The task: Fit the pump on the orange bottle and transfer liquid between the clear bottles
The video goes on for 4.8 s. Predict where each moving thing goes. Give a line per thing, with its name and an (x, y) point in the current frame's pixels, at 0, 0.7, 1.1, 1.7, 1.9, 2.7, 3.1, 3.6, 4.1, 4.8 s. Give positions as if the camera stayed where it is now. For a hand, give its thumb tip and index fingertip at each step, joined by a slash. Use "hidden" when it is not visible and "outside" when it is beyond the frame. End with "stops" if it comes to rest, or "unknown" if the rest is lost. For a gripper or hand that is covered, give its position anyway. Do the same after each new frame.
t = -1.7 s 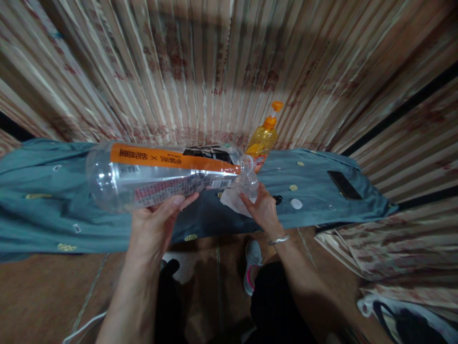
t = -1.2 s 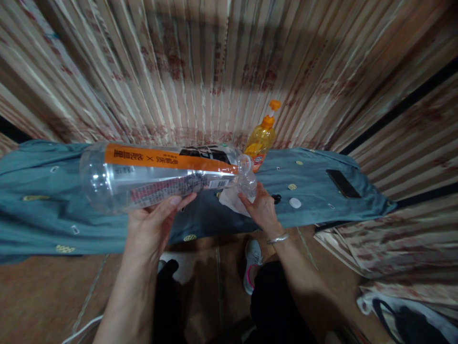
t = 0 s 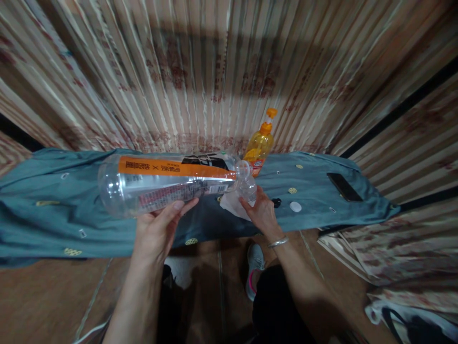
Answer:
large clear plastic bottle with orange and silver label: (170, 183) (167, 176) (169, 169) (163, 169) (161, 169) stops
left hand: (187, 198)/(176, 190) (186, 192)/(175, 181) (182, 185)/(173, 173) (181, 186)/(173, 179) (183, 187)/(172, 178) (186, 188)/(174, 182) stops

